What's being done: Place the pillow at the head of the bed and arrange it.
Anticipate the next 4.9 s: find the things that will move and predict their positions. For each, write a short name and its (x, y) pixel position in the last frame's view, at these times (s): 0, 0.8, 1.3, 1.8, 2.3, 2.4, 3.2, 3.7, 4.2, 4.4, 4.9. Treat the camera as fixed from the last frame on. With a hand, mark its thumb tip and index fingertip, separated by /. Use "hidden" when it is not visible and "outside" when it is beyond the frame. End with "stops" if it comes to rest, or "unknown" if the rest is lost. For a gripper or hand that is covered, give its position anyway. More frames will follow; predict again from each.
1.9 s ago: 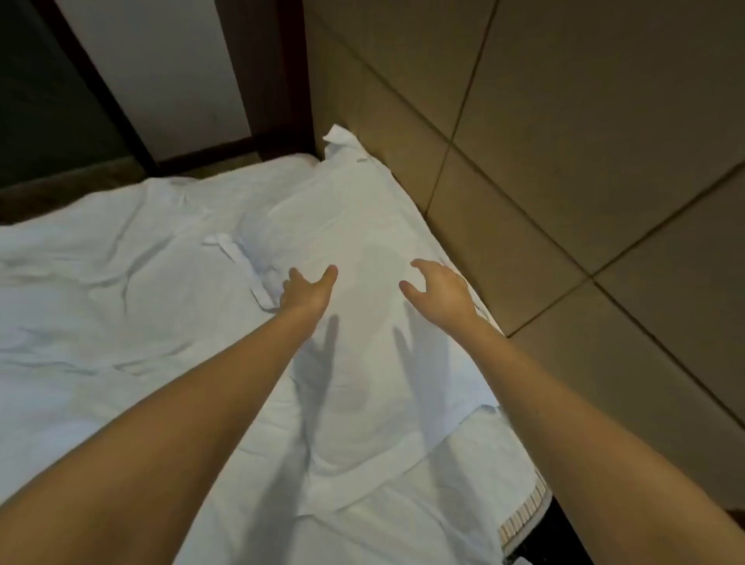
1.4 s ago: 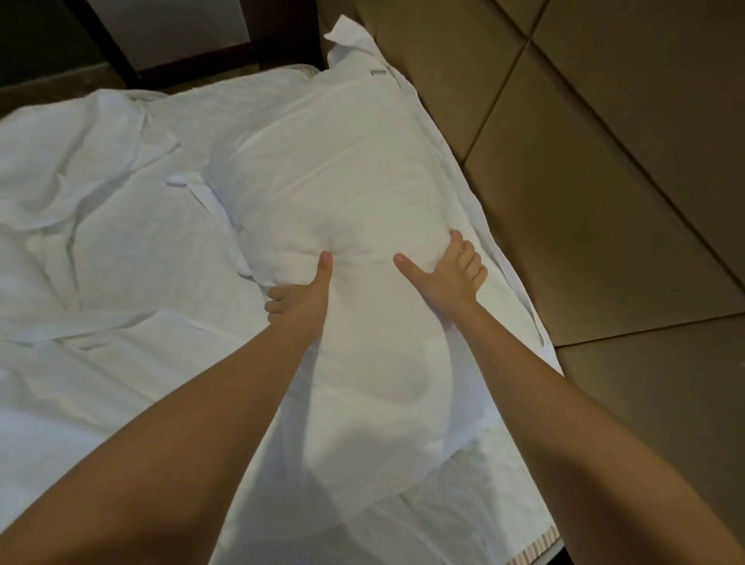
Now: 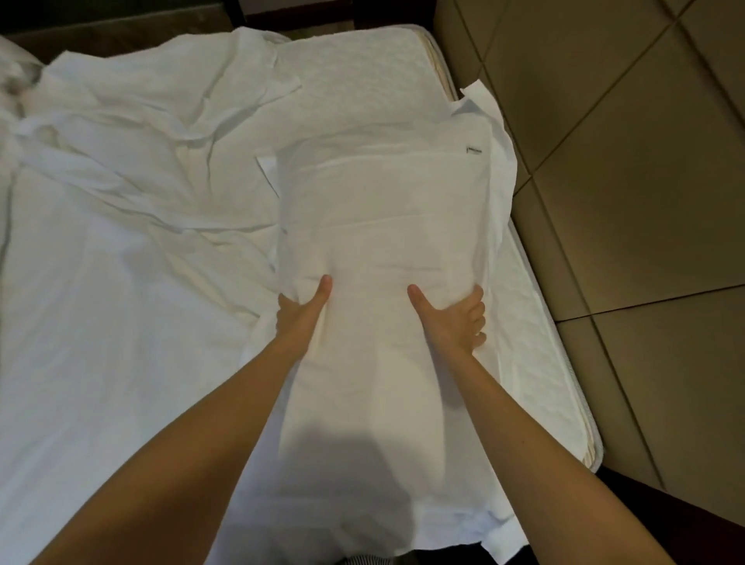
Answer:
white pillow: (378, 320) (351, 342) (198, 449) outside outside outside outside outside outside outside outside
left hand: (329, 270)/(283, 294) (246, 287)/(255, 286) outside outside unknown
right hand: (409, 286)/(477, 288) (401, 286)/(425, 305) (151, 413)/(231, 397) outside unknown

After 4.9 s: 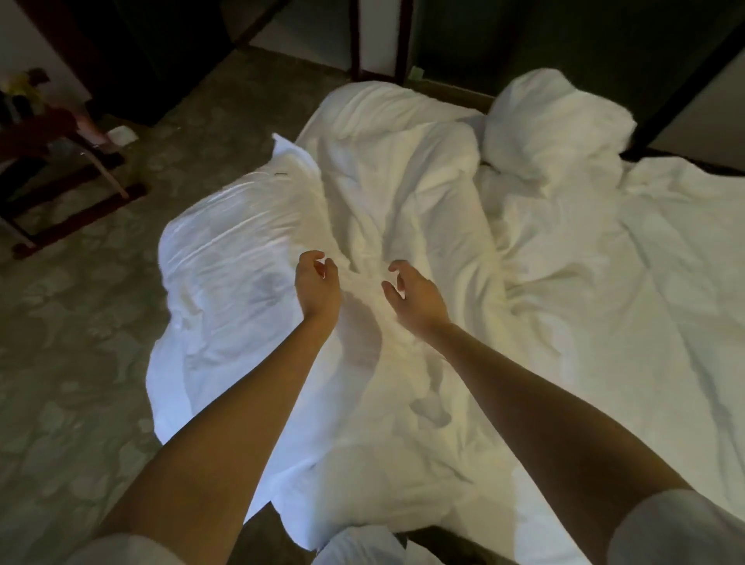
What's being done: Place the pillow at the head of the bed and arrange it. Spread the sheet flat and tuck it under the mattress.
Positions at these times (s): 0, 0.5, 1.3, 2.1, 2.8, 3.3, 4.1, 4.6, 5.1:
white bed sheet: (629, 338) (629, 338) (629, 338) (629, 338) (652, 379) outside (686, 356) (696, 357) outside
left hand: (326, 260)/(324, 256) (705, 396)/(676, 382) outside outside outside outside outside outside outside
right hand: (386, 282)/(390, 269) (736, 474)/(734, 453) outside outside outside outside outside outside outside

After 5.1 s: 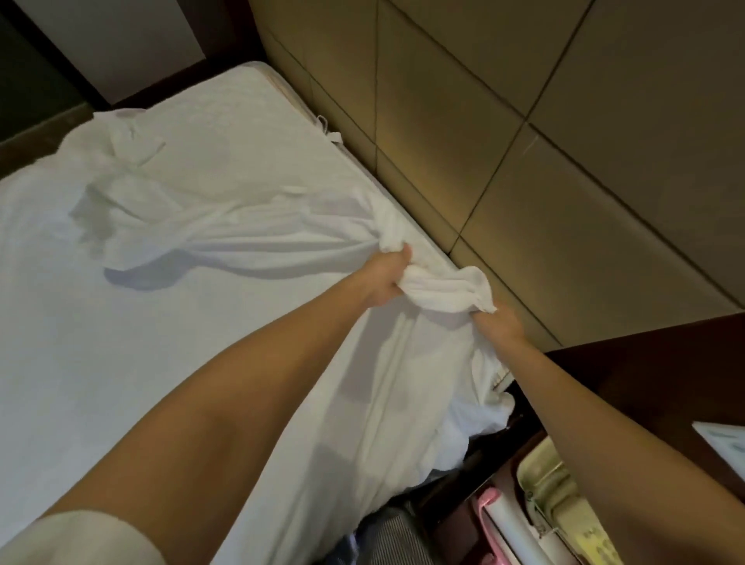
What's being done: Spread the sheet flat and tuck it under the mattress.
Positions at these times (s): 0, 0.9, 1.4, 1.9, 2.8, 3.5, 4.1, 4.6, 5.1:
white bed sheet: (198, 315) (291, 288) (299, 297) (301, 307) (301, 282) (320, 278) (333, 283) (340, 294) (345, 291)
left hand: (408, 247)/(410, 253) (496, 303)/(485, 299) (489, 323)/(484, 328) (558, 387)/(560, 395) (502, 305)/(493, 306) (505, 315)/(491, 314) (503, 330)/(507, 312) (506, 343)/(515, 326) (526, 368)/(530, 350)
right hand: (472, 308)/(472, 312) (554, 350)/(547, 349) (471, 392)/(473, 376) (550, 400)/(575, 415) (511, 333)/(510, 331) (498, 333)/(505, 327) (502, 334)/(507, 318) (519, 372)/(524, 373) (531, 370)/(535, 356)

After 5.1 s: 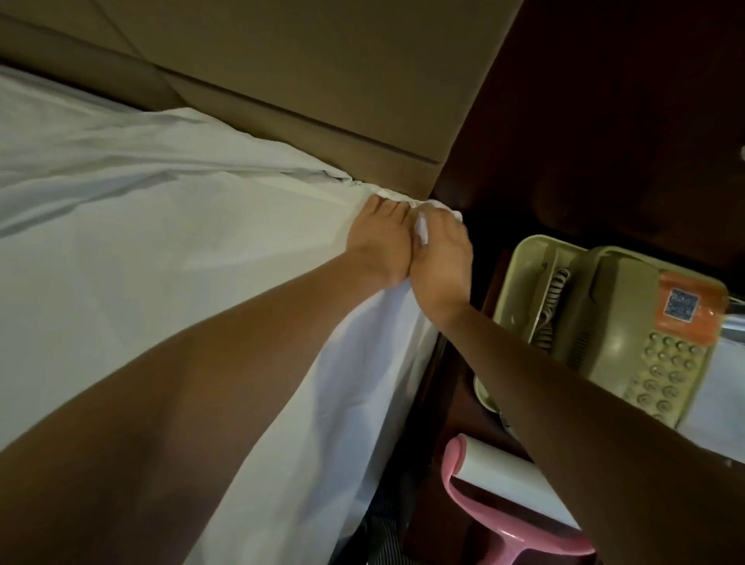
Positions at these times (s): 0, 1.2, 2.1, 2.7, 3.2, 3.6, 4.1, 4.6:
white bed sheet: (175, 274) (164, 288) (200, 267) (206, 264) (177, 272) (136, 442) (101, 373) (89, 304)
left hand: (418, 237)/(415, 205) (392, 240)/(403, 199) (421, 240)/(419, 218) (415, 242)/(411, 206) (393, 242)/(397, 198) (253, 227)/(250, 191) (107, 177)/(64, 139) (34, 50)/(21, 47)
right hand: (424, 236)/(423, 209) (375, 322)/(366, 347) (418, 242)/(403, 242) (417, 233)/(413, 222) (414, 265)/(411, 267) (306, 243)/(308, 201) (200, 188)/(204, 149) (163, 166)/(172, 115)

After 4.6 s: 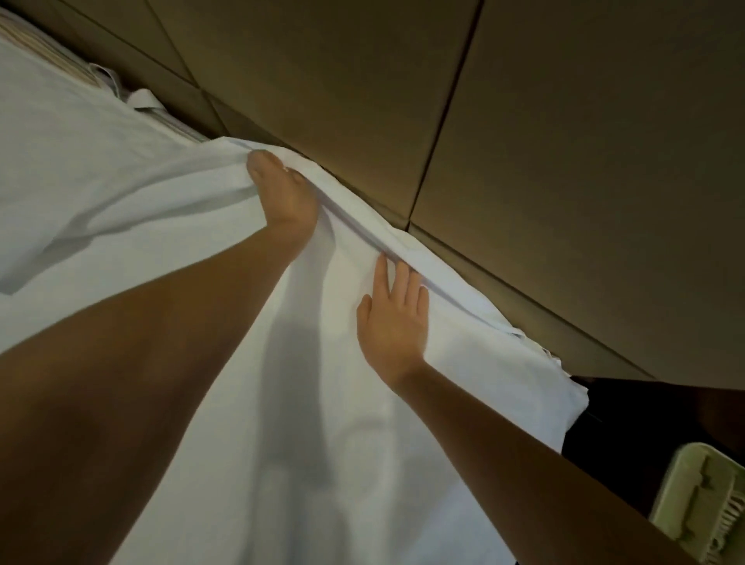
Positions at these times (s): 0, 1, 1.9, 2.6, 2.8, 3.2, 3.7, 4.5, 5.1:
white bed sheet: (268, 402) (296, 415) (316, 439) (264, 317) (269, 326) (290, 332) (301, 351) (293, 477) (153, 378)
left hand: (297, 173)/(281, 163) (388, 263)/(383, 255) (424, 273)/(411, 278) (476, 313)/(465, 310) (484, 311)/(466, 320) (499, 340)/(501, 320) (507, 342)/(495, 331) (377, 287)/(383, 279) (157, 219)/(139, 200)
right hand: (369, 289)/(389, 248) (388, 293)/(398, 289) (422, 291)/(427, 310) (460, 334)/(468, 329) (470, 332)/(469, 327) (502, 350)/(499, 343) (504, 360)/(510, 346) (398, 309)/(396, 275) (245, 243)/(263, 225)

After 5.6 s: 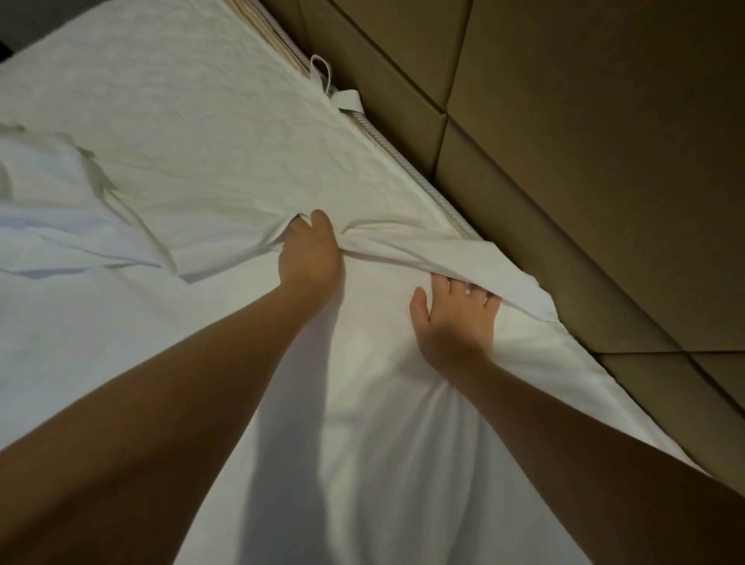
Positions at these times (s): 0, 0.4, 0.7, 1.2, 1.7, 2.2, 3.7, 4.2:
white bed sheet: (279, 419) (302, 327) (301, 306) (314, 327) (334, 338) (333, 396) (230, 284) (231, 234)
left hand: (315, 230)/(313, 219) (353, 97)/(349, 76) (368, 145)/(365, 102) (432, 203)/(440, 180) (445, 199)/(429, 203) (494, 264)/(486, 251) (252, 108)/(248, 93) (272, 92)/(253, 54)
right hand: (425, 296)/(438, 294) (419, 279)/(436, 240) (411, 237)/(428, 227) (444, 260)/(458, 248) (448, 238)/(461, 232) (493, 277)/(492, 298) (339, 181)/(361, 147) (322, 149)/(347, 146)

